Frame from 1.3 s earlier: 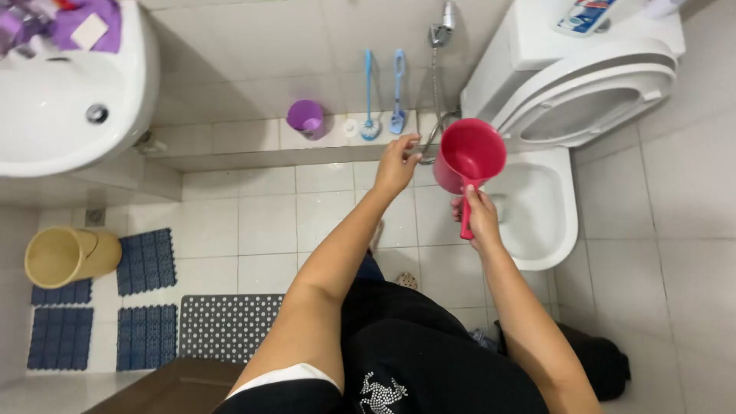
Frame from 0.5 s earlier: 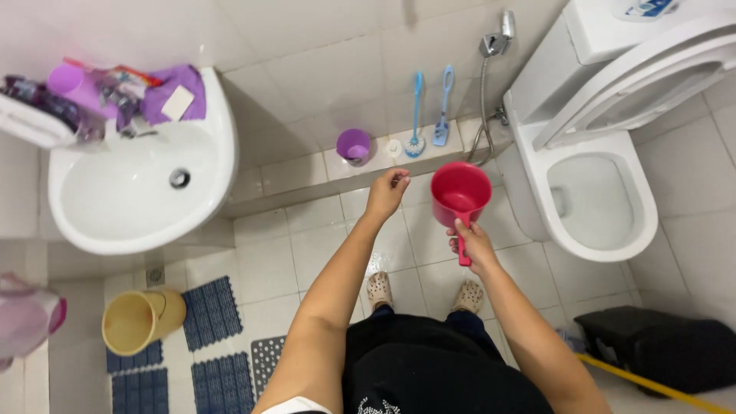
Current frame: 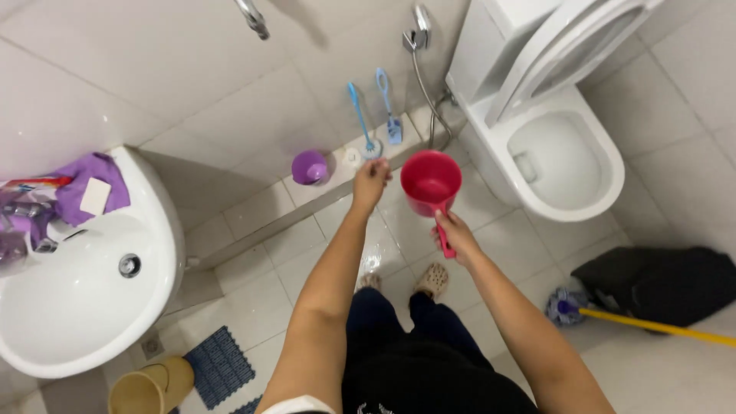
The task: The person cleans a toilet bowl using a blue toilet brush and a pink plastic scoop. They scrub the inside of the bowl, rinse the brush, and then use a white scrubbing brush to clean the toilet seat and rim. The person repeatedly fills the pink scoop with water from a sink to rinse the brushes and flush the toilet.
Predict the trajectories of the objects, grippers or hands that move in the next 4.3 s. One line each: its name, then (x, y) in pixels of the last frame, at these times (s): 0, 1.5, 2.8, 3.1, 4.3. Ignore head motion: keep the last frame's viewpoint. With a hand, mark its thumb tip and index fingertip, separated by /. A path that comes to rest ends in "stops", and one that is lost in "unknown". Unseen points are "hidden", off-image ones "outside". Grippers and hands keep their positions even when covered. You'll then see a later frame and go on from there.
pink plastic scoop: (432, 187) (556, 255) (676, 175) (676, 168) (680, 165)
blue toilet brush with round white bristle head: (362, 124) (468, 170) (589, 162) (568, 168) (578, 168)
left hand: (387, 169)/(387, 168) (429, 162)/(431, 165) (601, 174)/(587, 178) (570, 174)/(576, 179) (578, 188)/(572, 186)
right hand: (438, 210)/(433, 217) (551, 278)/(535, 280) (679, 193)/(663, 198) (680, 190)/(664, 195) (681, 186)/(667, 189)

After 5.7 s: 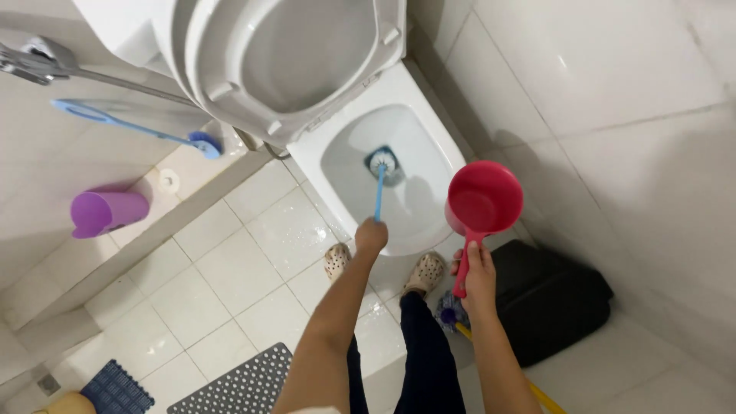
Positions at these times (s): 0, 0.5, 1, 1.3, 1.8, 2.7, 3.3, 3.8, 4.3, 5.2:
pink plastic scoop: (483, 207) (468, 193) (477, 197) (474, 185) (492, 196) (487, 210) (454, 217) (472, 198) (475, 189) (487, 185)
blue toilet brush with round white bristle head: (379, 193) (375, 192) (383, 182) (375, 179) (415, 221) (414, 232) (337, 175) (367, 183) (370, 177) (376, 167)
left hand: (380, 222)/(377, 226) (377, 215)/(379, 217) (385, 192)/(382, 200) (376, 221)/(374, 224) (413, 261)/(409, 262) (397, 267)/(388, 275) (320, 215)/(318, 205) (354, 205)/(353, 201) (367, 189)/(363, 193) (376, 220)/(370, 216)
right hand: (475, 243)/(466, 238) (462, 231)/(452, 232) (470, 233)/(460, 234) (467, 228)/(456, 229) (484, 235)/(475, 232) (479, 252)/(470, 250) (447, 256)/(437, 255) (462, 238)/(452, 235) (465, 230)/(455, 230) (476, 232)/(466, 228)

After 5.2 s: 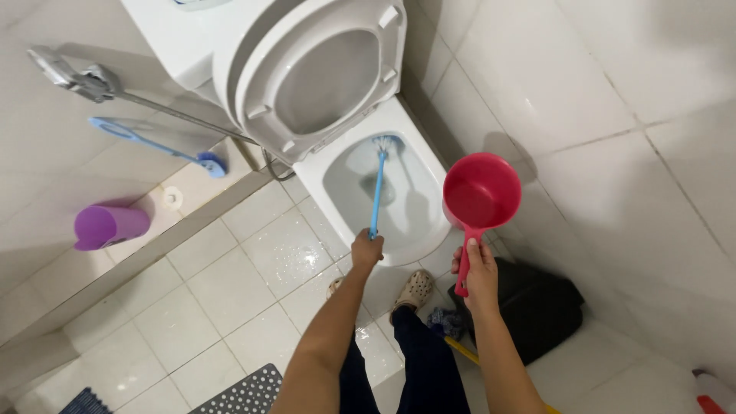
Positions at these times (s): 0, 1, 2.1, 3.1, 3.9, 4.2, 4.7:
pink plastic scoop: (481, 200) (498, 184) (472, 194) (491, 342) (405, 347) (398, 319) (402, 258)
blue toilet brush with round white bristle head: (378, 190) (377, 192) (346, 171) (397, 274) (279, 278) (290, 305) (262, 267)
left hand: (379, 237)/(373, 234) (372, 242)/(367, 239) (327, 228)/(322, 212) (362, 309)/(363, 289) (263, 334)/(262, 313) (264, 371)/(264, 346) (250, 332)/(247, 310)
right hand: (473, 240)/(464, 238) (491, 231)/(479, 230) (470, 235)/(459, 236) (477, 373)/(466, 364) (398, 385)/(394, 376) (390, 357)/(387, 350) (390, 302)/(385, 299)

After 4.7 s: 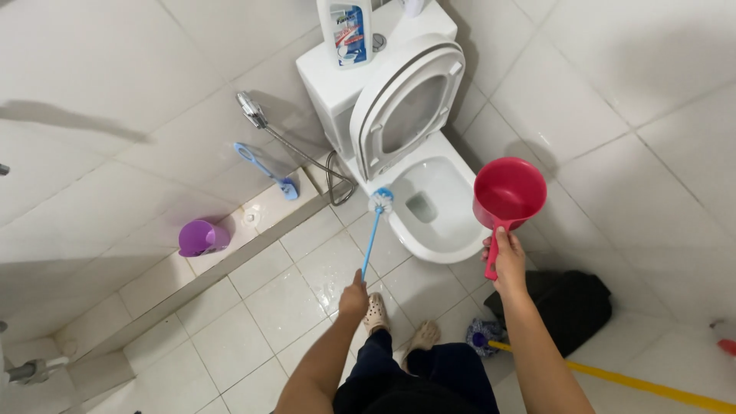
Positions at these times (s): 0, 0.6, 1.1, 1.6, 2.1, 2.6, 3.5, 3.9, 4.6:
pink plastic scoop: (508, 199) (525, 147) (499, 142) (436, 163) (437, 188) (458, 192) (524, 186) (558, 161) (534, 158)
blue toilet brush with round white bristle head: (373, 235) (439, 151) (399, 188) (365, 218) (343, 187) (362, 217) (456, 117) (471, 108) (467, 120)
left hand: (364, 284)/(358, 270) (424, 185)/(422, 170) (388, 237)/(384, 224) (362, 252)/(358, 246) (345, 218)/(341, 209) (338, 274)/(339, 261) (433, 168)/(430, 152) (454, 171)/(448, 153) (453, 173)/(450, 155)
right hand: (501, 228)/(493, 232) (530, 172)/(520, 179) (507, 166)/(499, 172) (445, 184)/(438, 191) (444, 208)/(437, 214) (462, 219)/(453, 226) (530, 216)/(517, 220) (561, 186)/(547, 191) (543, 181)/(531, 188)

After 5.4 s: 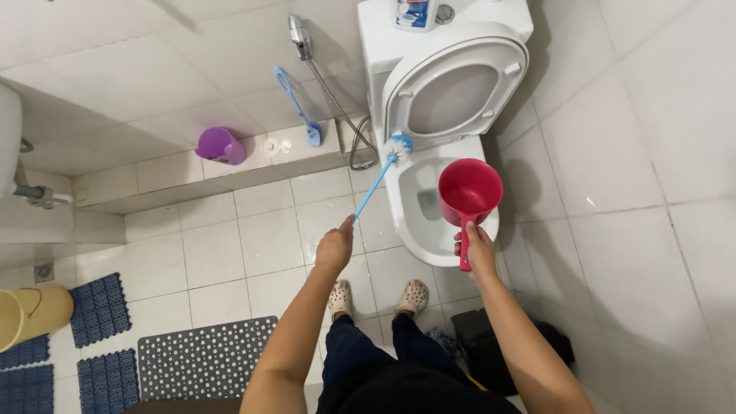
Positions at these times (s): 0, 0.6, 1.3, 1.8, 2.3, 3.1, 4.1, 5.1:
pink plastic scoop: (469, 197) (402, 199) (345, 168) (336, 125) (308, 148) (288, 143) (269, 115) (271, 119)
blue toilet brush with round white bristle head: (377, 183) (346, 166) (319, 131) (292, 150) (248, 182) (250, 135) (247, 95) (260, 104)
left hand: (350, 232)/(350, 217) (297, 225)/(300, 215) (331, 199)/(330, 202) (283, 196)/(268, 180) (216, 207)/(213, 193) (219, 115)/(219, 113) (214, 67)/(217, 61) (232, 68)/(224, 76)
right hand: (470, 222)/(460, 226) (405, 223)/(395, 227) (359, 203)/(352, 214) (350, 159)/(346, 165) (314, 176)/(311, 184) (294, 163)/(291, 172) (266, 136)/(264, 142) (268, 139)/(264, 146)

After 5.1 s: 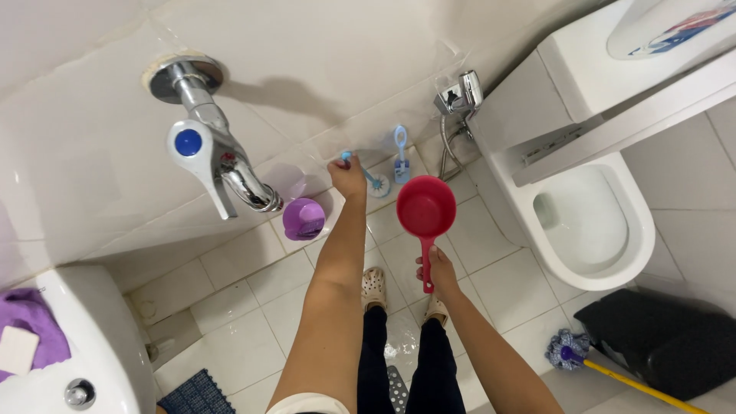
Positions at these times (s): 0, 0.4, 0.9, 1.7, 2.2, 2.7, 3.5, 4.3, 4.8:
pink plastic scoop: (427, 214) (430, 215) (434, 216) (436, 233) (389, 302) outside outside outside outside
blue toilet brush with round white bristle head: (365, 173) (364, 173) (372, 174) (386, 185) stops
left hand: (355, 152)/(345, 164) (358, 161)/(344, 154) (374, 164)/(363, 150) (383, 219)/(379, 220) (351, 303)/(344, 281) outside outside outside outside
right hand: (433, 245)/(421, 248) (438, 246)/(426, 248) (441, 247)/(430, 249) (445, 269)/(428, 273) (416, 346)/(409, 356) outside outside outside outside

